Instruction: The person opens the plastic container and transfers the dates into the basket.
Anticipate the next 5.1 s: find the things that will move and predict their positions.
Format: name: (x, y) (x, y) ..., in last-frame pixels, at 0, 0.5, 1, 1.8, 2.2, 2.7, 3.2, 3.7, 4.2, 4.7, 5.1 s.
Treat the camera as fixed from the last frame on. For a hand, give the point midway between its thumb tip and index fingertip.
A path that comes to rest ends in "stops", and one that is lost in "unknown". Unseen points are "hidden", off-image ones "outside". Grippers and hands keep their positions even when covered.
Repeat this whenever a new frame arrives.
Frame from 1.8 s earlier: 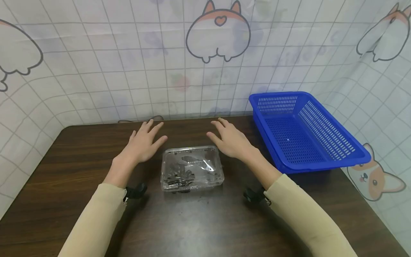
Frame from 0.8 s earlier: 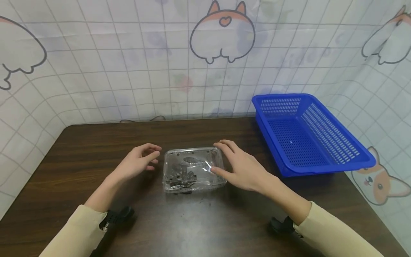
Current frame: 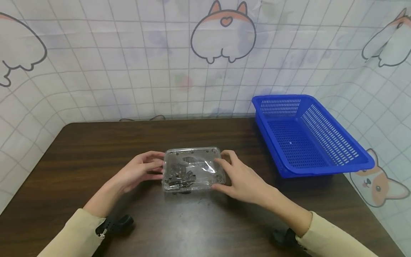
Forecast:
right hand: (212, 171) (212, 171) (211, 170) (209, 169) (209, 168) (210, 169) (211, 170) (211, 170) (214, 168) (211, 163) (211, 158)

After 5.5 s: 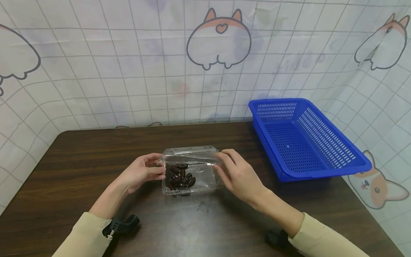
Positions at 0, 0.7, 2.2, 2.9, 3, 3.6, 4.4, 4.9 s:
right hand: (214, 160) (219, 156) (215, 125) (215, 123) (214, 124) (215, 131) (216, 141) (218, 139)

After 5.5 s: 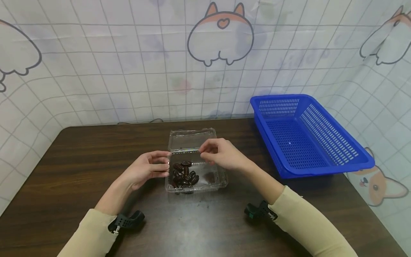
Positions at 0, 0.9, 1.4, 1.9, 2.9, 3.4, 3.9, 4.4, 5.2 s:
dark brown date: hidden (192, 173) (193, 174) (194, 170) (227, 149) (263, 135) (284, 134) (290, 142) (298, 162)
right hand: (200, 154) (192, 172) (193, 174) (194, 170) (229, 148) (261, 135) (283, 134) (288, 139) (266, 136)

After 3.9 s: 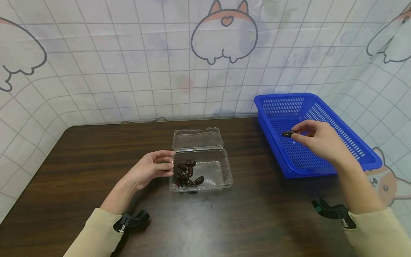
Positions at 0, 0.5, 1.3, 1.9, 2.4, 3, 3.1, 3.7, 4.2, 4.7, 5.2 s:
dark brown date: (288, 133) (294, 141) (303, 162) stops
dark brown date: (199, 181) (199, 181) (199, 181) (199, 181) (199, 181) (199, 181) (199, 181) (199, 180) (199, 178) (201, 172) (211, 164)
right hand: (288, 134) (293, 138) (270, 135) (244, 141) (227, 148) (207, 161) (205, 164) (199, 175) (198, 178) (200, 172) (210, 165)

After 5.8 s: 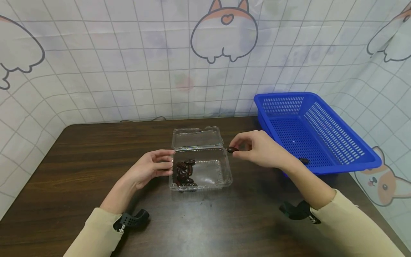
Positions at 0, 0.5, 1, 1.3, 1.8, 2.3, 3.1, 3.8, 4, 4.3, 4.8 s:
dark brown date: (232, 150) (249, 141) (263, 137) (270, 136) (282, 134) (294, 134) (296, 162) stops
right hand: (230, 152) (247, 144) (260, 141) (267, 139) (277, 137) (290, 136) (298, 140) (271, 134) (262, 135) (248, 138) (228, 144)

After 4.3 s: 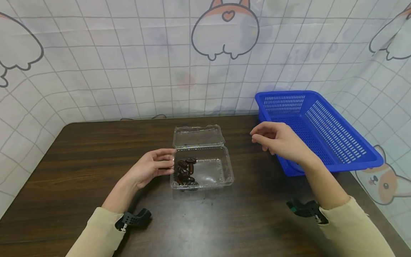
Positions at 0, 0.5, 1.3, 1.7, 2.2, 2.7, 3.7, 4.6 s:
dark brown date: (191, 161) (191, 161) (191, 161) (191, 161) (192, 163) (192, 164) (193, 165) (205, 156)
right hand: (250, 137) (229, 143) (200, 158) (195, 161) (192, 162) (192, 163) (193, 165) (205, 157)

